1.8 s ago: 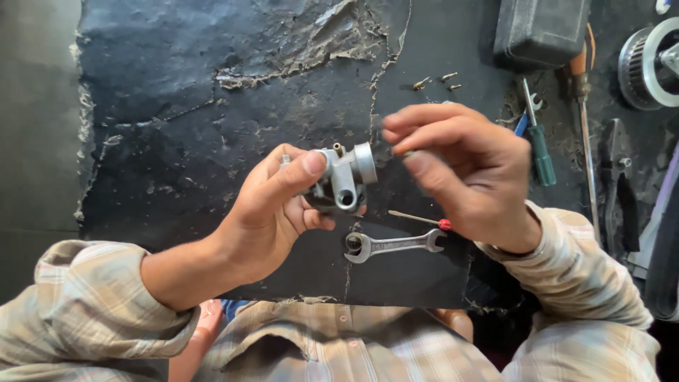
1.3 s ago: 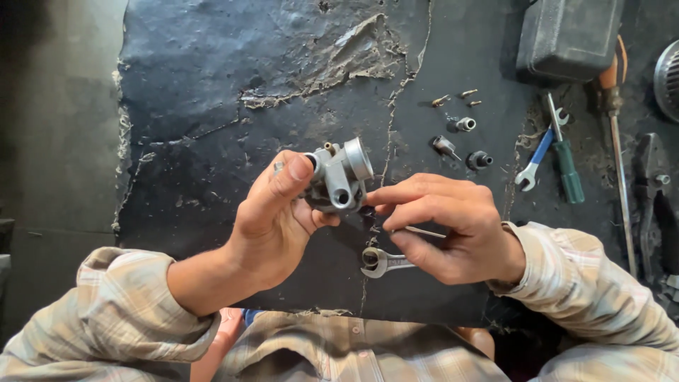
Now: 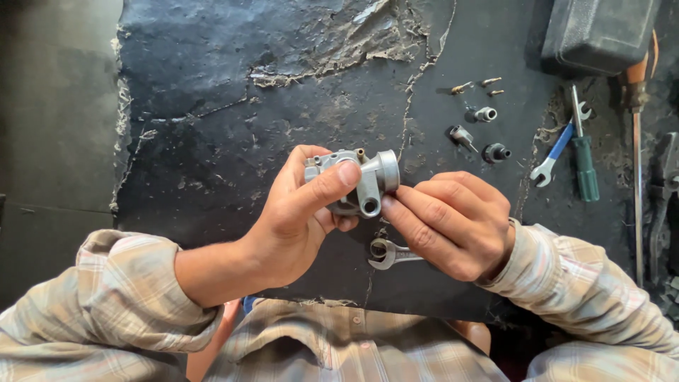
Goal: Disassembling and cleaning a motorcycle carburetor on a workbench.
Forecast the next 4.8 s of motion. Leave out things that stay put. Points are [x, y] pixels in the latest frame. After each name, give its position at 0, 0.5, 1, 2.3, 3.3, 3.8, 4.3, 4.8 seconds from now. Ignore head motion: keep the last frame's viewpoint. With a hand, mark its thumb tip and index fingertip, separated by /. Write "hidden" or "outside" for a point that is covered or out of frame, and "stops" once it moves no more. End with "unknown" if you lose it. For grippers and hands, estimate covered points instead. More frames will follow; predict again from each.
silver carburetor body: [356, 183] [361, 187] [382, 193] [393, 179] [385, 187] stops
small red-handled screwdriver: hidden hidden hidden [489, 244] [471, 232] [465, 231] [457, 229] [456, 231]
left hand: [339, 167]/[338, 159] [340, 168]/[346, 162] [367, 169]/[370, 167] [367, 192]/[375, 184] [364, 208]/[379, 201] stops
right hand: [407, 213]/[385, 195] [409, 207]/[416, 187] [372, 229]/[402, 163] [494, 260]/[500, 232] [484, 234]/[490, 220] [477, 236]/[482, 220] [466, 233]/[475, 220] [466, 233]/[475, 220]

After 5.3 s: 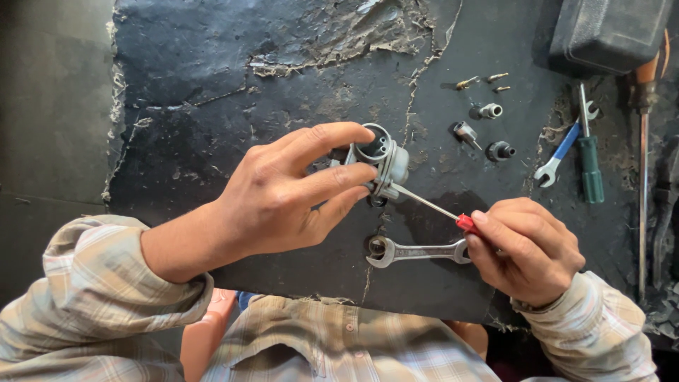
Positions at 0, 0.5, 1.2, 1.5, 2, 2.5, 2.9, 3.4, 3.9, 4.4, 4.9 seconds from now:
silver carburetor body: [377, 164] [380, 167] [373, 169] [372, 167] [374, 168] [376, 165] [377, 166] [377, 172] [378, 178] [372, 184] [365, 206]
small red-handled screwdriver: [454, 218] [460, 211] [462, 207] [462, 205] [459, 201] [459, 204] [459, 201] [445, 211] [444, 217] [469, 209] [468, 210]
left hand: [359, 193]/[368, 175] [362, 194]/[370, 179] [359, 199]/[365, 186] [360, 200]/[366, 187] [361, 199]/[366, 186] [360, 196]/[369, 183] [359, 197]/[370, 185] [359, 200]/[371, 189] [364, 201]/[378, 185] [384, 229]/[342, 157] [346, 245]/[363, 170]
right hand: [469, 223]/[479, 210] [462, 232]/[494, 201] [466, 206]/[482, 195] [466, 205]/[487, 197] [465, 198]/[471, 189] [453, 204]/[475, 195] [455, 200]/[467, 187] [452, 211]/[446, 208] [460, 221]/[449, 222] [471, 217]/[470, 203] [473, 219]/[473, 199]

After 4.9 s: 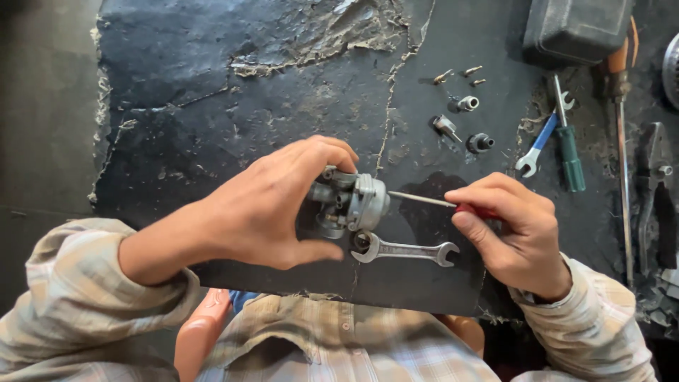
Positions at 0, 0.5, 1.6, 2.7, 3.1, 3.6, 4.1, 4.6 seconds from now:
silver carburetor body: [348, 202] [340, 214] [339, 215] [340, 217] [344, 215] [347, 215] stops
small red-handled screwdriver: [449, 205] [442, 226] [427, 232] [439, 237] [443, 236] [444, 237] [434, 237] [417, 234]
left hand: [331, 241]/[345, 165] [341, 211]/[351, 188] [342, 212]/[357, 187] [336, 232]/[341, 216] [342, 227]/[337, 216] [344, 226]/[345, 215] [347, 230]/[347, 224] [348, 224]/[349, 217]
right hand: [454, 213]/[453, 193] [446, 231]/[447, 212] [429, 233]/[434, 220] [435, 234]/[453, 224] [440, 230]/[459, 221] [446, 231]/[447, 224] [429, 236]/[447, 224] [449, 242]/[426, 229]

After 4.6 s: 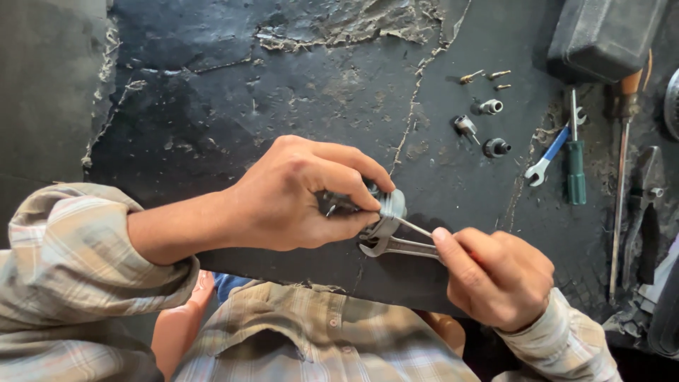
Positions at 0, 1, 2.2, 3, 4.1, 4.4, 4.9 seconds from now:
silver carburetor body: [369, 206] [366, 209] [367, 208] [375, 189] [368, 221] [374, 240] [363, 228]
small red-handled screwdriver: [429, 235] [429, 233] [406, 220] [455, 177] [435, 225] [425, 242] [415, 232]
left hand: [366, 219]/[369, 212] [366, 217]/[363, 211] [368, 245]/[385, 191] [366, 217]/[391, 160] [363, 256]/[385, 189] [368, 275]/[395, 209] [355, 264]/[373, 201]
right hand: [459, 246]/[441, 231] [448, 246]/[423, 229] [448, 242]/[411, 210] [466, 193]/[461, 172] [453, 227]/[447, 209] [452, 239]/[431, 226] [448, 233]/[421, 217]

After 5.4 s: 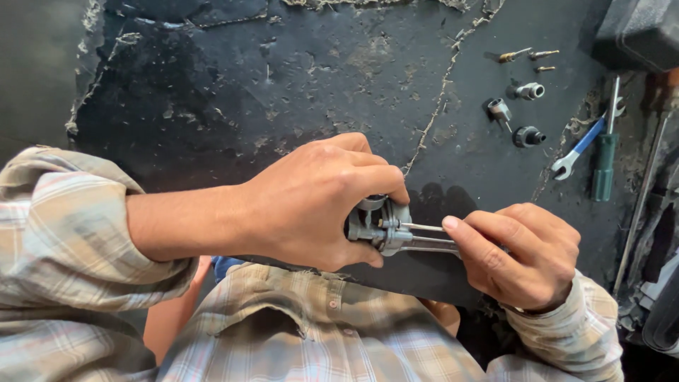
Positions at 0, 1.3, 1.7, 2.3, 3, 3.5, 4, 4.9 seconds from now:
silver carburetor body: [380, 223] [381, 221] [379, 222] [384, 223] [388, 226] [387, 182] [419, 195] [422, 197]
small red-handled screwdriver: [439, 229] [428, 225] [413, 230] [427, 236] [416, 232] [480, 170] [468, 152] [479, 174]
left hand: [366, 265]/[395, 205] [362, 209]/[394, 171] [359, 211]/[386, 182] [364, 213]/[382, 194] [370, 221]/[382, 202] [391, 94]/[406, 113] [409, 114]/[430, 129] [410, 226]/[428, 171]
right hand: [466, 226]/[449, 217] [462, 238]/[435, 227] [455, 252]/[428, 224] [445, 241]/[419, 226] [442, 251]/[421, 232] [490, 192]/[500, 167] [423, 216]/[478, 170] [433, 242]/[470, 184]

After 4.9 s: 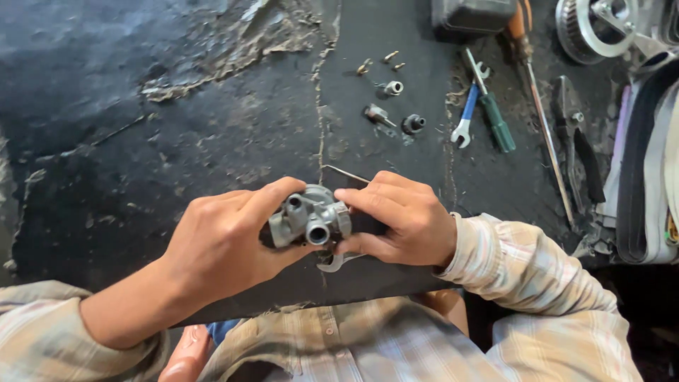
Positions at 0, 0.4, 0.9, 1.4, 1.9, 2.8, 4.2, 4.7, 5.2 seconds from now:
small red-handled screwdriver: [359, 178] [377, 201] stops
dark round carburetor cap: [413, 124] [413, 124] [413, 124] [433, 144] [390, 181] stops
throttle slide with needle: [377, 115] [377, 115] [377, 115] [377, 115] [377, 115] [408, 197] hidden hidden hidden
left hand: [313, 246]/[302, 195] [316, 252]/[301, 184] [304, 251]/[297, 194] [304, 261]/[294, 193] [312, 259]/[299, 194] [311, 261]/[303, 197] [315, 256]/[299, 198] [319, 254]/[305, 189] [312, 255]/[302, 191]
right hand: [341, 251]/[340, 191] [432, 126]/[441, 113] [440, 129]/[433, 100] [441, 153]/[443, 132] [404, 165]/[408, 149] [384, 219]/[383, 192] [334, 254]/[346, 232] [343, 230]/[355, 193] [411, 192]/[413, 149]

